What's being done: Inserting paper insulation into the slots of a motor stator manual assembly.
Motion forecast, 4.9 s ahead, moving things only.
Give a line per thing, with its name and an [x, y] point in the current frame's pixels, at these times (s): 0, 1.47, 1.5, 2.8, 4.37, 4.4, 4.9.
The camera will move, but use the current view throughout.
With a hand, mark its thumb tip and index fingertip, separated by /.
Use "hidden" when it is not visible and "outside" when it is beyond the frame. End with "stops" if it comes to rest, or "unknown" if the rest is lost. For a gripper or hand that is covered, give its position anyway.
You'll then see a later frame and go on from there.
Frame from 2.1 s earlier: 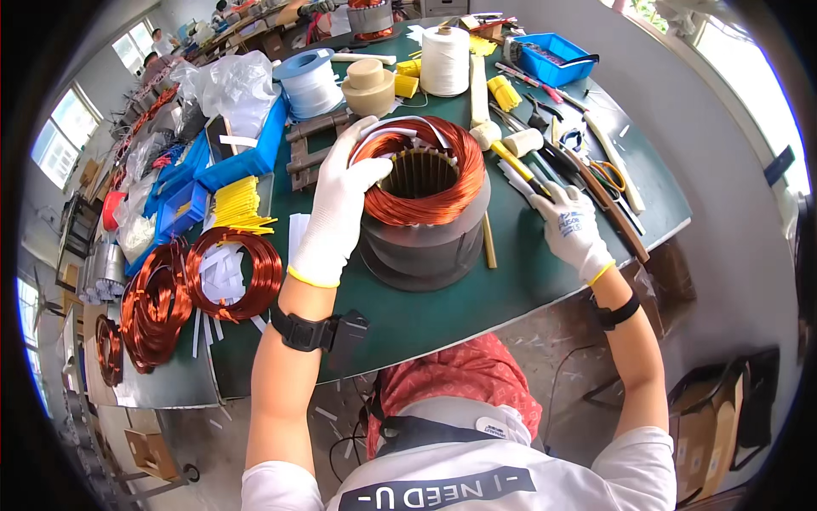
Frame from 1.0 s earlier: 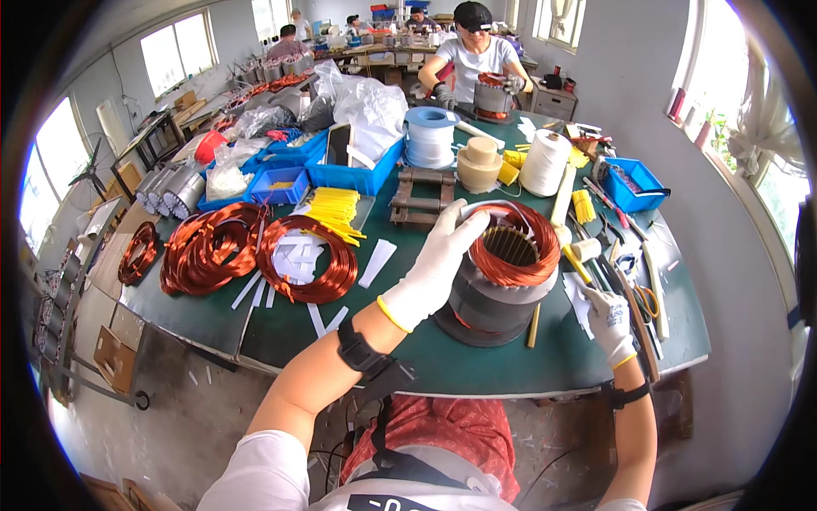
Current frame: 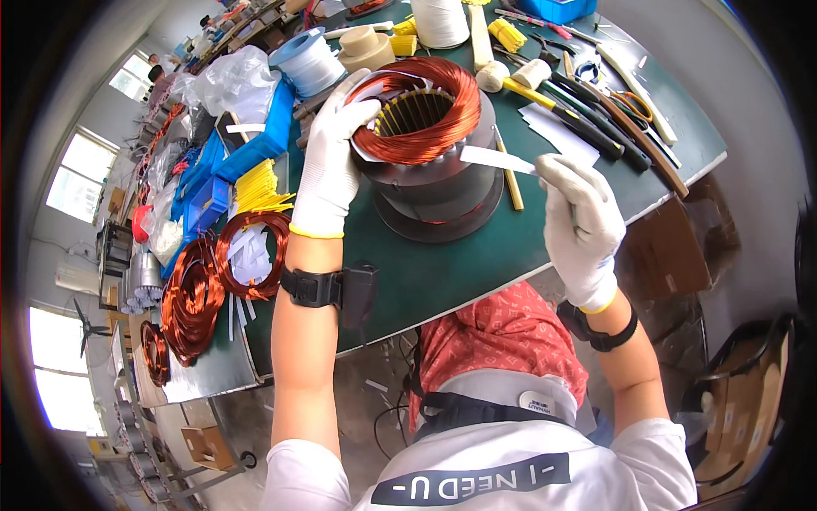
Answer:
motor stator with copper windings: [426, 147] [426, 147] [426, 147] [427, 138] [431, 135] [430, 134] [430, 127]
white insulation paper sheet: [498, 158] [350, 192] [341, 190] [316, 150] [302, 144] [301, 143] [314, 131]
left hand: [370, 103]/[370, 74] [317, 113]/[325, 130] [318, 127]/[326, 146] [324, 126]/[327, 125] [318, 102]/[317, 112] [319, 102]/[317, 113] [338, 86]/[332, 104]
right hand: [555, 185]/[542, 166] [429, 64]/[417, 34] [426, 37]/[418, 21] [412, 79]/[394, 62] [410, 78]/[388, 65] [411, 77]/[388, 65] [418, 69]/[391, 57]

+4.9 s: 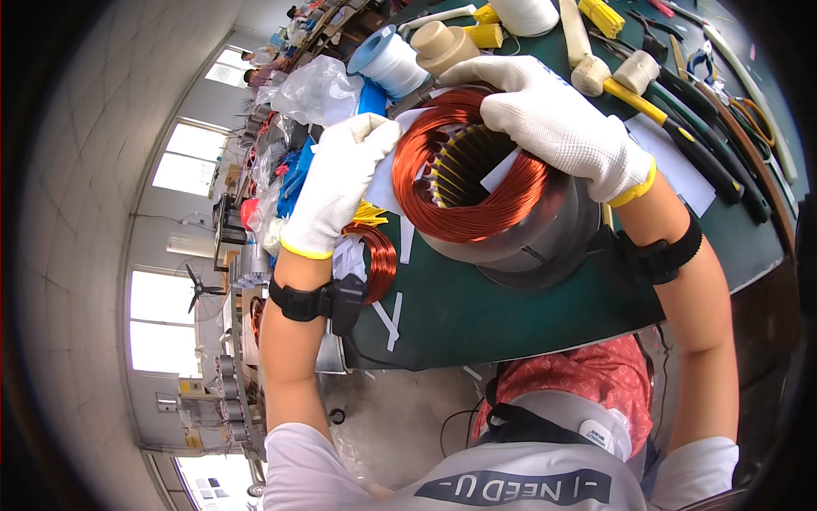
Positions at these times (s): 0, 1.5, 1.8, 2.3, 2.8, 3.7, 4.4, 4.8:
motor stator with copper windings: [492, 189] [478, 199] [478, 197] [483, 195] [485, 190] [480, 197] [485, 192] [488, 193]
white insulation paper sheet: [386, 172] [364, 203] [371, 200] [373, 202] [390, 207] [381, 193] [385, 174] [386, 180]
left hand: [397, 127]/[399, 143] [344, 182]/[348, 176] [386, 156]/[396, 152] [382, 160]/[392, 164] [395, 136]/[399, 136] [387, 145]/[391, 153] [395, 130]/[393, 131] [387, 141]/[391, 144]
right hand: [477, 105]/[451, 84] [474, 100]/[446, 101] [479, 95]/[454, 87] [481, 97]/[455, 94] [484, 97]/[457, 90] [477, 103]/[450, 100] [476, 98]/[451, 92] [474, 109]/[454, 102]

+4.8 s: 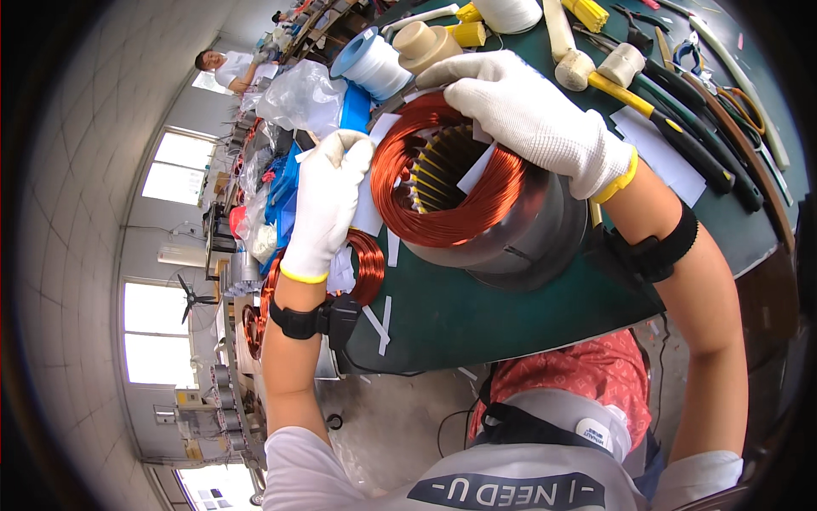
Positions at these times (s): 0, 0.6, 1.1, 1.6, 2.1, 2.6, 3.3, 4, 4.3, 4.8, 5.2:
white insulation paper sheet: [369, 181] [368, 175] [368, 184] [369, 183] [369, 173] [369, 182] [397, 163] [395, 158] [385, 152] [381, 143] [384, 154]
left hand: [369, 142]/[374, 145] [367, 140]/[378, 142] [369, 143]/[374, 153] [368, 149]/[376, 154] [368, 130]/[374, 141] [377, 139]/[379, 146] [388, 105]/[415, 92] [406, 91]/[436, 88] [396, 102]/[403, 95] [379, 129]/[386, 127] [380, 141]/[390, 140]
right hand: [456, 105]/[436, 100] [452, 94]/[417, 89] [456, 113]/[435, 105] [451, 90]/[429, 100] [463, 79]/[428, 77] [460, 108]/[430, 107] [410, 118]/[417, 100] [422, 95]/[433, 90] [429, 93]/[434, 82] [406, 100]/[401, 110] [387, 110]/[386, 109]

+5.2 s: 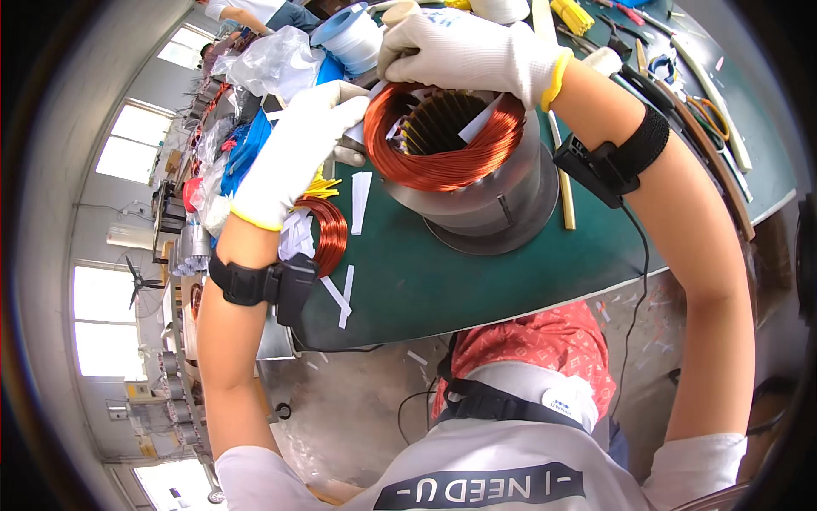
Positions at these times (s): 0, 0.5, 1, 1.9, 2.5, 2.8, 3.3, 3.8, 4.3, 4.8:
motor stator with copper windings: [457, 164] [466, 155] [467, 152] [473, 147] [468, 151] [464, 155] [468, 153] [470, 158] [465, 164] [459, 150]
white insulation paper sheet: [361, 118] [378, 120] [390, 111] [385, 108] [391, 114] [394, 117] [398, 121] [406, 144] [394, 153] [378, 116]
left hand: [364, 100]/[370, 104] [396, 64]/[429, 56] [412, 58]/[441, 42] [437, 45]/[458, 41] [386, 65]/[394, 60] [382, 74]/[387, 67] [410, 85]/[400, 90] [390, 88]/[424, 65] [404, 77]/[430, 68] [411, 56]/[415, 49]
right hand: [378, 70]/[374, 71] [427, 72]/[435, 58] [436, 62]/[453, 54] [433, 57]/[453, 61] [432, 50]/[413, 53] [427, 53]/[411, 60] [441, 48]/[459, 39] [424, 78]/[432, 69] [417, 78]/[426, 70] [449, 44]/[451, 40]

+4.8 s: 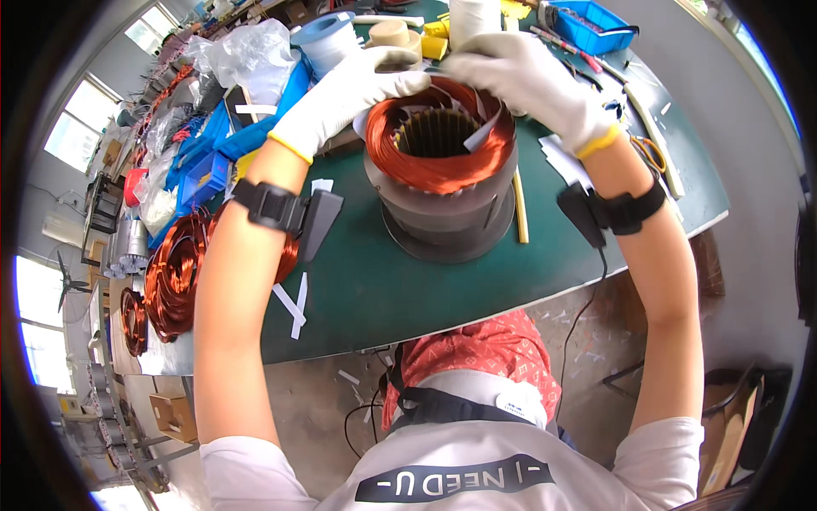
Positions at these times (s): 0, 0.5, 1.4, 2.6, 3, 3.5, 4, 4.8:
motor stator with copper windings: [443, 166] [445, 164] [449, 165] [459, 172] [461, 168] [455, 168] [459, 169] [450, 178]
bamboo stick tool: [521, 204] [535, 234] outside [370, 10] [424, 2] [422, 9] [431, 5] [424, 21]
left hand: [418, 72]/[417, 66] [410, 106]/[399, 77] [442, 106]/[417, 77] [455, 104]/[434, 78] [452, 105]/[439, 70] [456, 114]/[451, 90] [459, 111]/[454, 88] [451, 106]/[444, 80]
right hand: [460, 70]/[455, 65] [543, 206]/[543, 204] outside [394, 3]/[405, 22] outside outside/[509, 15] outside/[518, 23] [446, 25]/[471, 51]

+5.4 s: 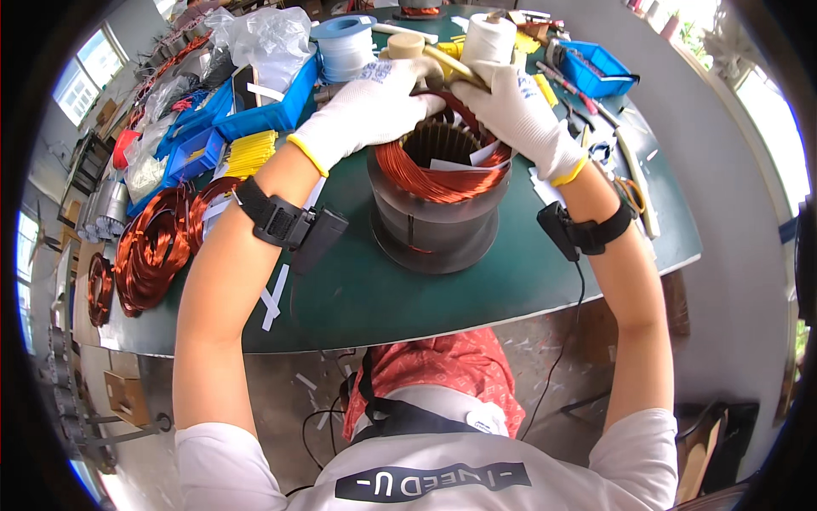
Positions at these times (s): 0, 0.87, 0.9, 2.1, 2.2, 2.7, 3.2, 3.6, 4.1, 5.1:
white insulation paper sheet: hidden [370, 145] [377, 142] [365, 134] [361, 134] [364, 156] [370, 150] [386, 141] [388, 153] [381, 134]
bamboo stick tool: [460, 69] [465, 82] [484, 81] [533, 98] [525, 94] [487, 75] [514, 29] [551, 196] stops
left hand: [440, 104]/[435, 85] [436, 94]/[449, 90] [440, 95]/[450, 90] [408, 84]/[403, 82] [398, 90]/[395, 92] [423, 104]/[431, 96] [403, 94]/[409, 87] [388, 85]/[395, 77] [453, 97]/[460, 89] [428, 486]/[409, 474]
right hand: [454, 86]/[461, 78] [441, 101]/[453, 87] [444, 99]/[454, 82] [451, 85]/[443, 83] [450, 90]/[443, 90] [431, 111]/[439, 94] [478, 84]/[469, 74] [542, 146]/[543, 130] [468, 103]/[474, 102] [581, 223]/[559, 206]

